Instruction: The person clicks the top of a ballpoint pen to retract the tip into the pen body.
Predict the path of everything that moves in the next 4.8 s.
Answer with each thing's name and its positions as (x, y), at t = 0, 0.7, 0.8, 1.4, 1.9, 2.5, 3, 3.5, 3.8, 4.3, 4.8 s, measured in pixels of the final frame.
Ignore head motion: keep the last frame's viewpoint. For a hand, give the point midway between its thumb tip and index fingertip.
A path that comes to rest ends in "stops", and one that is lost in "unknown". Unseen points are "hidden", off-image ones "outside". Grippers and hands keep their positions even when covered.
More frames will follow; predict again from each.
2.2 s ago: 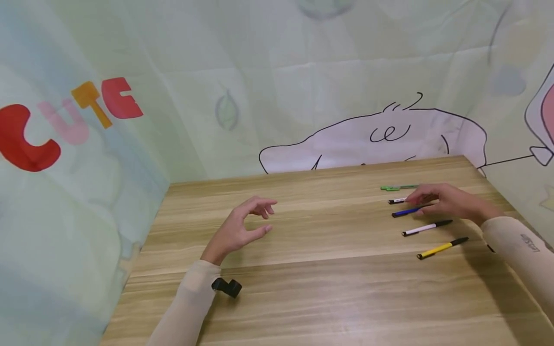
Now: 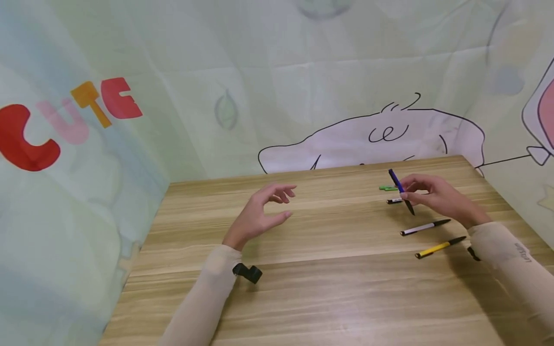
blue ballpoint pen: (402, 191) (390, 187) (389, 187) (381, 186) (373, 185) (364, 183) (362, 183) stops
left hand: (283, 200) (307, 189) (310, 189) (329, 185) (340, 180) (349, 177) stops
right hand: (386, 191) (376, 188) (375, 188) (368, 187) (359, 186) (351, 184) (348, 183) stops

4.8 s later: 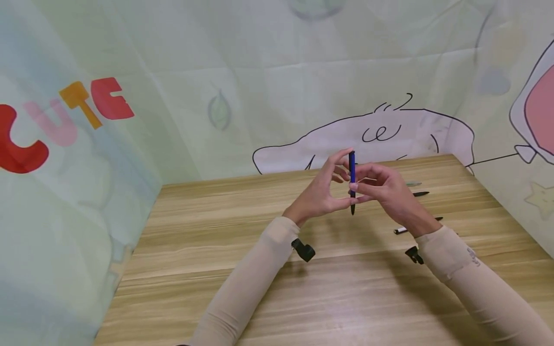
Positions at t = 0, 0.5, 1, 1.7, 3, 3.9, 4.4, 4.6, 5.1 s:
blue ballpoint pen: (353, 181) (353, 181) (357, 182) (373, 185) (395, 189) (406, 193) (410, 196) (410, 197) (411, 202)
left hand: (343, 176) (343, 176) (335, 174) (313, 184) (279, 199) (267, 204) stops
right hand: (340, 181) (339, 181) (344, 183) (359, 185) (380, 189) (390, 194) (394, 195) (395, 197) (397, 202)

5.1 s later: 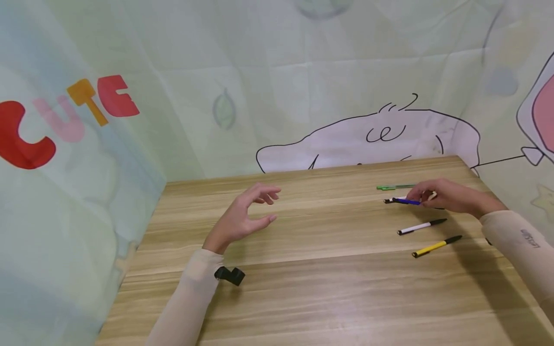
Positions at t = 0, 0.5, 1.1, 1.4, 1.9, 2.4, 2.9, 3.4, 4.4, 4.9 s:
white and black ballpoint pen: (422, 226) (422, 226) (422, 226) (422, 226) (422, 226) (422, 226) (423, 227) (421, 221) (402, 199) (392, 193)
left hand: (268, 204) (268, 204) (268, 204) (267, 203) (267, 203) (267, 202) (268, 203) (271, 201) (292, 190) (307, 186)
right hand: (401, 203) (400, 210) (399, 212) (399, 209) (403, 209) (405, 220) (406, 226) (406, 222) (388, 199) (379, 193)

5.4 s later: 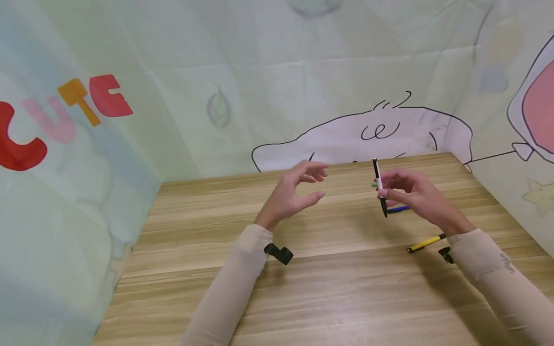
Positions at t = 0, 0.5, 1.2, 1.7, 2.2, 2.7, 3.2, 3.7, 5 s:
white and black ballpoint pen: (381, 187) (374, 183) (364, 181) (355, 180) (354, 179) (354, 179) (363, 182) (374, 191) (412, 213)
left hand: (315, 180) (328, 178) (340, 174) (343, 172) (344, 171) (344, 172) (333, 173) (305, 181) (265, 188)
right hand: (367, 189) (361, 185) (351, 182) (342, 181) (341, 181) (341, 182) (350, 185) (362, 194) (397, 215)

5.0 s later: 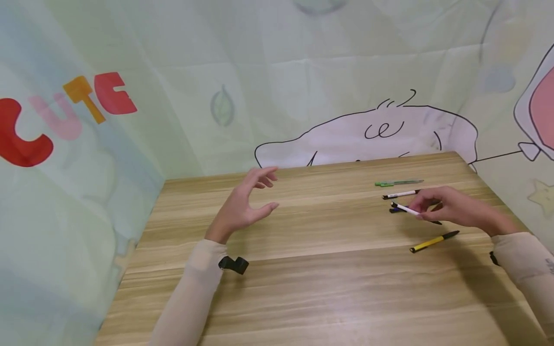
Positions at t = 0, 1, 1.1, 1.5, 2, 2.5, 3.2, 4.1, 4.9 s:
white and black ballpoint pen: (415, 212) (427, 223) stops
yellow and black ballpoint pen: (435, 241) (435, 241) (435, 241) (435, 241) (435, 241) (435, 241) (435, 241) (432, 242) (419, 216)
left hand: (268, 187) (262, 186) (263, 186) (263, 186) (267, 185) (271, 185) (272, 185) (273, 184) (282, 182)
right hand: (400, 214) (410, 223) (410, 223) (412, 224) (410, 224) (414, 219) (418, 236) (413, 242) (402, 214)

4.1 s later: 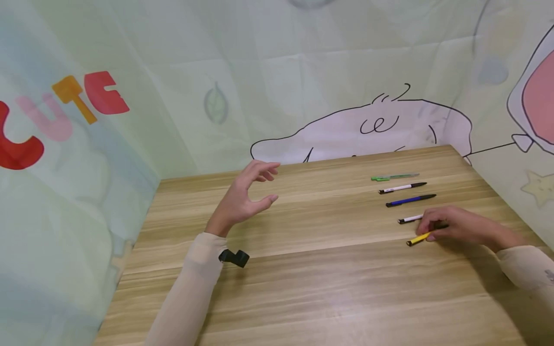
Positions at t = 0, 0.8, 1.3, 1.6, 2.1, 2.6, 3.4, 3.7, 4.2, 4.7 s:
yellow and black ballpoint pen: (428, 235) (414, 210) (401, 198) (391, 192) (382, 184) (370, 180) (355, 182) stops
left hand: (269, 181) (278, 180) (296, 171) (309, 171) (326, 172) (337, 168) (342, 169) stops
right hand: (410, 236) (398, 209) (383, 193) (375, 188) (368, 179) (357, 175) (341, 175) stops

